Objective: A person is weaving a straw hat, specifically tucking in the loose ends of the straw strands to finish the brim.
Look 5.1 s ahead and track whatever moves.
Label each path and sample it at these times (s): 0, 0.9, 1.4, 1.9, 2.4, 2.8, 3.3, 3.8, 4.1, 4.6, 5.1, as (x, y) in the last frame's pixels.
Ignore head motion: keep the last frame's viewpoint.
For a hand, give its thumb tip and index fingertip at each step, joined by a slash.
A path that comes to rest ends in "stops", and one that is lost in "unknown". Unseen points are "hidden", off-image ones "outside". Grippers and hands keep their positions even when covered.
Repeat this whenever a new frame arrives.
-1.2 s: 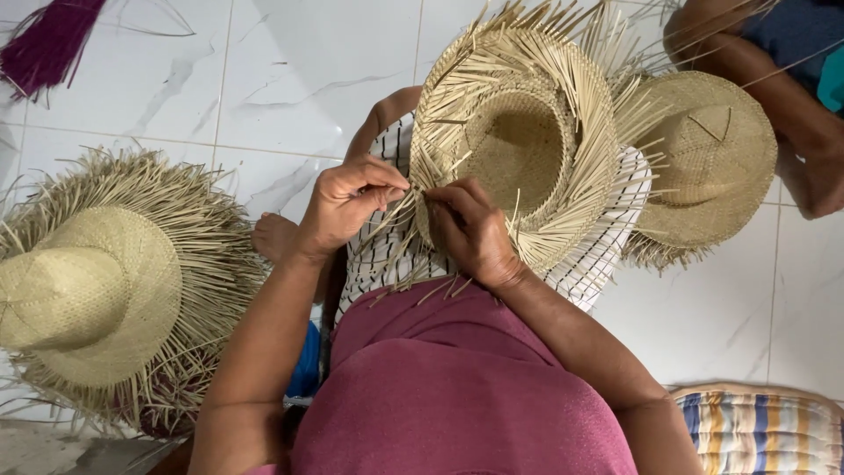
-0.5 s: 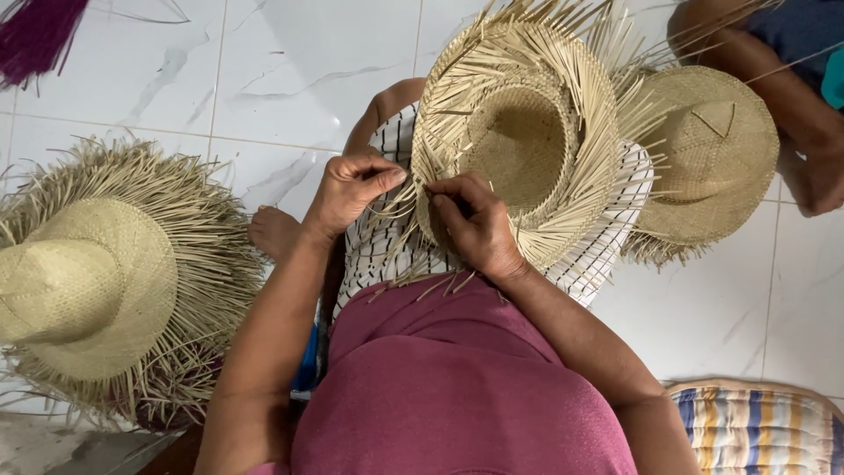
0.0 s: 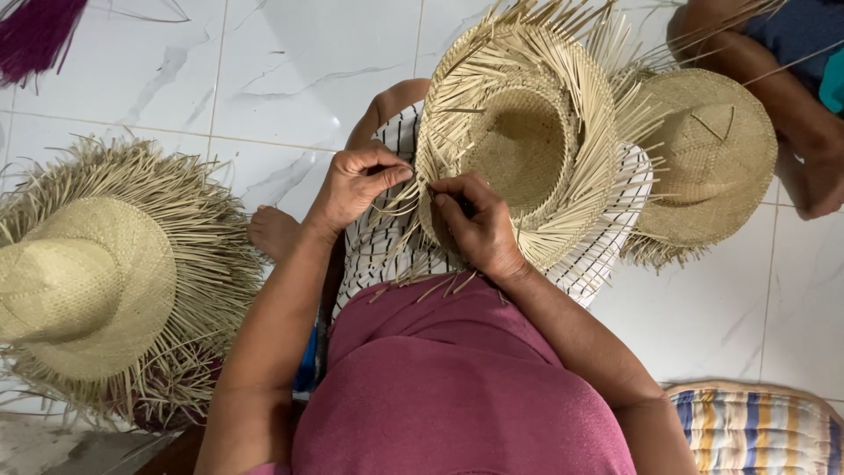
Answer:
left hand: (411, 175)/(409, 170) (413, 173)/(409, 169) (425, 172)/(404, 152) (402, 182)/(409, 191) (429, 197)/(422, 191) (411, 190)/(407, 187) (420, 188)/(419, 190) (410, 179)/(416, 189) (420, 192)/(424, 189) (412, 189)/(420, 185) (420, 192)/(422, 185)
right hand: (438, 201)/(431, 188) (440, 202)/(435, 189) (440, 203)/(430, 190) (450, 205)/(438, 186) (459, 216)/(435, 188) (456, 219)/(431, 198) (468, 229)/(443, 217) (473, 238)/(450, 222) (481, 234)/(461, 214) (452, 219)/(438, 203) (452, 219)/(434, 204)

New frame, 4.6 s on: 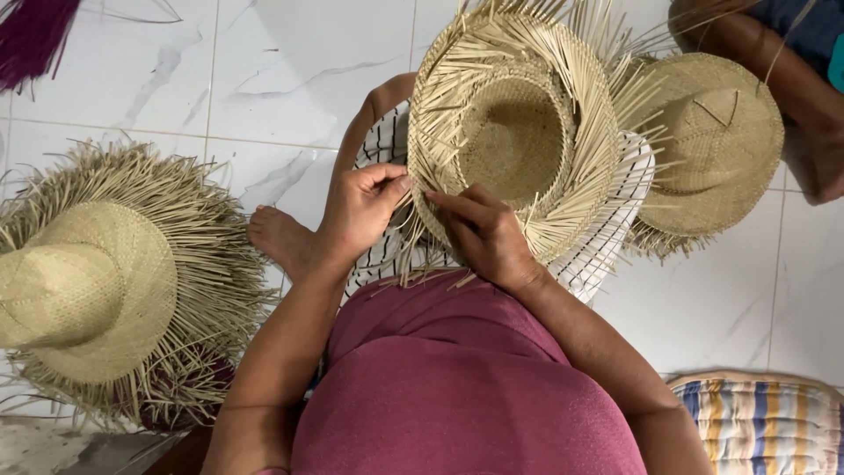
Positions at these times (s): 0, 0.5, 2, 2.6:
left hand: (405, 184)/(414, 179) (414, 187)/(415, 179) (417, 210)/(424, 211) (400, 203)/(418, 192)
right hand: (447, 214)/(432, 199) (447, 214)/(428, 199) (444, 220)/(438, 209) (445, 222)/(441, 215)

